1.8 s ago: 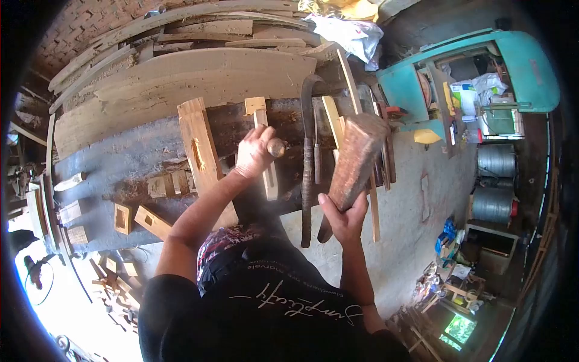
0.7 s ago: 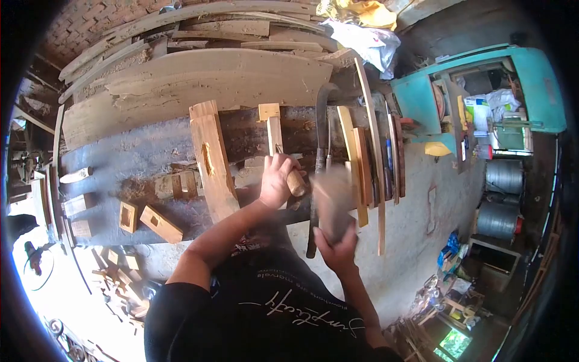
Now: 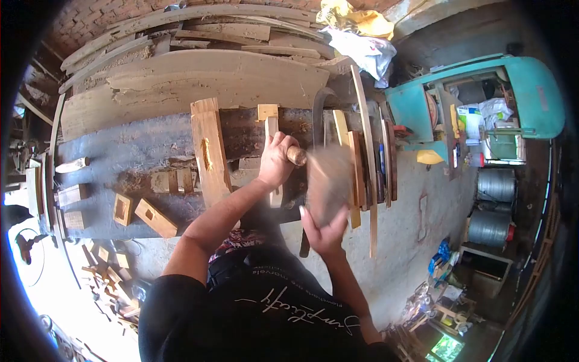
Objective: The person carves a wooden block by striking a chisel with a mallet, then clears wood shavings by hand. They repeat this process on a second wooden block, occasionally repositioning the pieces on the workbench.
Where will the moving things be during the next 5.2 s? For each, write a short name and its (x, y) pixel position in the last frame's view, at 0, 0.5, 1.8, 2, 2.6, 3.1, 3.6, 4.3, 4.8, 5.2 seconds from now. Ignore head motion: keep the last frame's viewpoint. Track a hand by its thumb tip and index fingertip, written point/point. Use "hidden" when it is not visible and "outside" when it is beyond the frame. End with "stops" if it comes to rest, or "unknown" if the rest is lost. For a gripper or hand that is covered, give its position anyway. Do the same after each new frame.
wooden club mallet: (327, 188) (313, 166) (349, 148) (327, 155) (327, 135) (317, 135) (334, 121) (296, 215) (285, 219) (278, 206)
wooden-handled chisel: (292, 155) (287, 146) (289, 134) (288, 131) (283, 129) (282, 125) (282, 123) (288, 154) (285, 197) (274, 124)
left hand: (294, 157)/(297, 147) (295, 155)/(294, 140) (299, 147)/(299, 136) (301, 144)/(300, 130) (300, 144)/(303, 128) (295, 139)/(299, 127) (295, 139)/(292, 132) (297, 159)/(294, 150) (281, 201)/(293, 190) (288, 134)/(281, 125)
right hand: (303, 211)/(330, 193) (305, 188)/(327, 173) (330, 181)/(356, 161) (321, 179)/(341, 166) (318, 169)/(342, 152) (315, 162)/(336, 148) (328, 155)/(356, 135) (296, 239)/(311, 222) (282, 229)/(296, 215) (282, 227)/(294, 218)

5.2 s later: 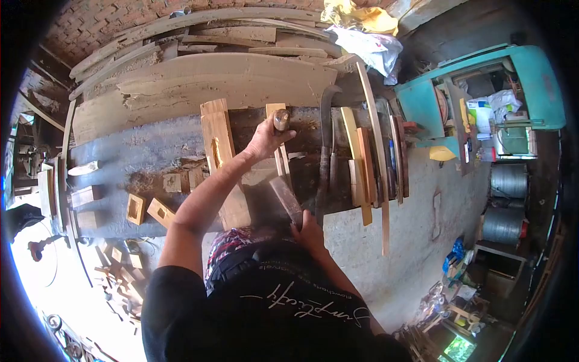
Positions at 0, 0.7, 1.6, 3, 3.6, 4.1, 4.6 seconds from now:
wooden club mallet: (289, 203) (289, 195) (323, 184) (316, 89) (313, 118) (503, 102) (486, 100)
wooden-handled chisel: (280, 121) (285, 139) (283, 123) (280, 110) stops
left hand: (295, 131)/(287, 122) (295, 140)/(296, 129) (293, 133)/(291, 123) (289, 124)/(282, 115) (288, 125)/(280, 115) (287, 120)/(289, 110) (283, 127)/(284, 117)
right hand: (292, 224)/(304, 214) (289, 218)/(303, 206) (315, 206)/(335, 191) (302, 122)/(330, 100) (307, 147)/(326, 128) (489, 208)/(459, 152) (460, 143)/(428, 142)

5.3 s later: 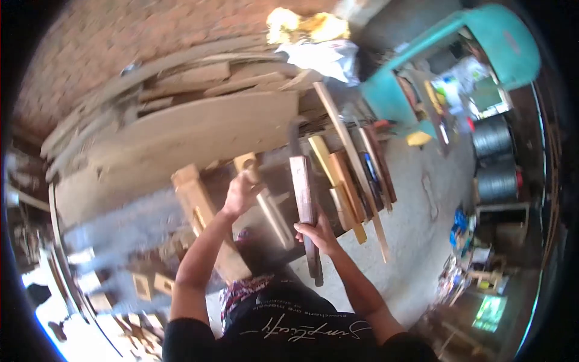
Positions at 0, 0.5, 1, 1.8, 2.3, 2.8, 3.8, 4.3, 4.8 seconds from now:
wooden club mallet: (305, 204) (286, 213) (291, 196) (296, 198) (295, 197) (305, 191) (276, 193) (302, 209) (286, 231)
wooden-handled chisel: (252, 174) (256, 170) (301, 236) (287, 220) (288, 221) (262, 181) (251, 180) (245, 173) (263, 186)
left hand: (263, 186)/(255, 178) (264, 185)/(256, 171) (297, 238)/(305, 227) (287, 225)/(290, 209) (282, 222)/(287, 208) (271, 190)/(261, 169) (265, 183)/(258, 170) (258, 186)/(248, 170) (273, 192)/(268, 186)
right hand: (296, 226)/(303, 207) (278, 230)/(295, 221) (277, 231)/(285, 218) (281, 227)/(291, 219) (282, 229)/(289, 220) (297, 225)/(316, 199) (283, 217)/(298, 188) (297, 232)/(313, 213) (290, 251)/(301, 237)

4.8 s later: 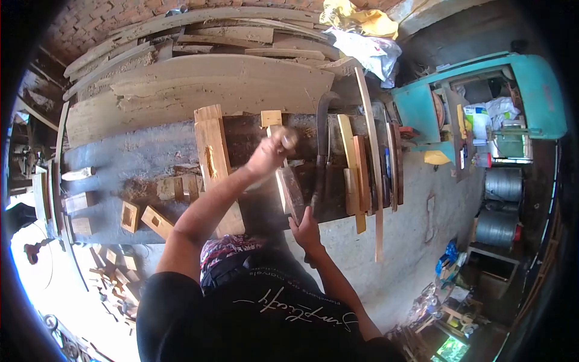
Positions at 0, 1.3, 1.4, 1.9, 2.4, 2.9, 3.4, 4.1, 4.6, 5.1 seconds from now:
wooden club mallet: (292, 197) (325, 208) (328, 209) (327, 184) (328, 190) (343, 175) (337, 144) (324, 126) (316, 137) (308, 162)
wooden-handled chisel: (286, 140) (279, 156) (277, 161) (283, 185) (279, 164) (285, 145) (279, 137) (278, 133) (284, 136) (280, 141)
left hand: (294, 149)/(290, 142) (292, 164)/(284, 149) (292, 168)/(284, 154) (304, 187)/(298, 182) (301, 165)/(292, 160) (302, 149)/(296, 146) (296, 142)/(298, 138) (296, 144)/(295, 135) (299, 147)/(302, 136) (300, 148)/(303, 132)
right hand: (291, 219)/(306, 207) (317, 219)/(332, 210) (321, 220)/(334, 210) (323, 193)/(333, 183) (325, 200)/(334, 189) (341, 199)/(354, 181) (339, 188)/(357, 156) (321, 170)/(337, 145) (309, 173)/(328, 150) (313, 189)/(327, 173)

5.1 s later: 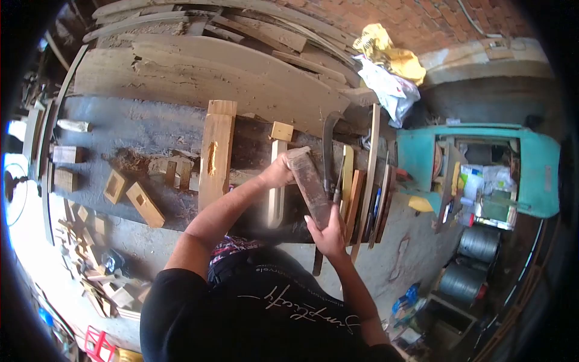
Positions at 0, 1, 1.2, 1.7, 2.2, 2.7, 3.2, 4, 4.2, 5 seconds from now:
wooden club mallet: (310, 190) (292, 216) (292, 227) (291, 212) (321, 211) (344, 206) (342, 236) (333, 230) (329, 230) (318, 229)
wooden-handled chisel: (289, 161) (299, 163) (297, 206) (291, 136) (293, 154) (298, 211) (299, 208) (295, 215) (291, 215) (287, 152)
left hand: (306, 174)/(314, 160) (310, 173)/(306, 166) (301, 208)/(306, 203) (308, 145)/(299, 137) (309, 162)/(300, 153) (304, 210)/(306, 199) (305, 208)/(305, 195) (297, 212)/(300, 203) (294, 213)/(299, 203) (300, 167)/(291, 152)
right hand: (308, 216)/(325, 205) (289, 237)/(305, 229) (285, 236)/(303, 225) (284, 235)/(299, 225) (311, 230)/(325, 217) (332, 226)/(343, 212) (330, 253)/(336, 238) (318, 250)/(335, 236) (316, 250)/(331, 239) (308, 247)/(322, 235)

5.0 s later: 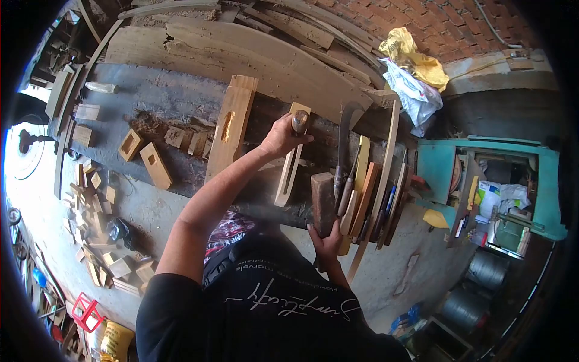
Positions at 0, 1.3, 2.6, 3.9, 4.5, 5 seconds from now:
wooden club mallet: (323, 208) (326, 179) (340, 184) (283, 196) (311, 216) (359, 199)
wooden-handled chisel: (299, 122) (303, 145) (301, 140) (279, 141) (299, 137) (302, 139)
left hand: (310, 138)/(304, 123) (309, 157)/(315, 141) (305, 154)/(306, 140) (301, 152)/(295, 145) (312, 153)/(305, 148) (309, 156)/(310, 145)
right hand: (311, 226)/(327, 216) (318, 200)/(338, 189) (320, 208)/(343, 195) (279, 216)/(296, 206) (299, 239)/(316, 232) (317, 229)/(353, 218)

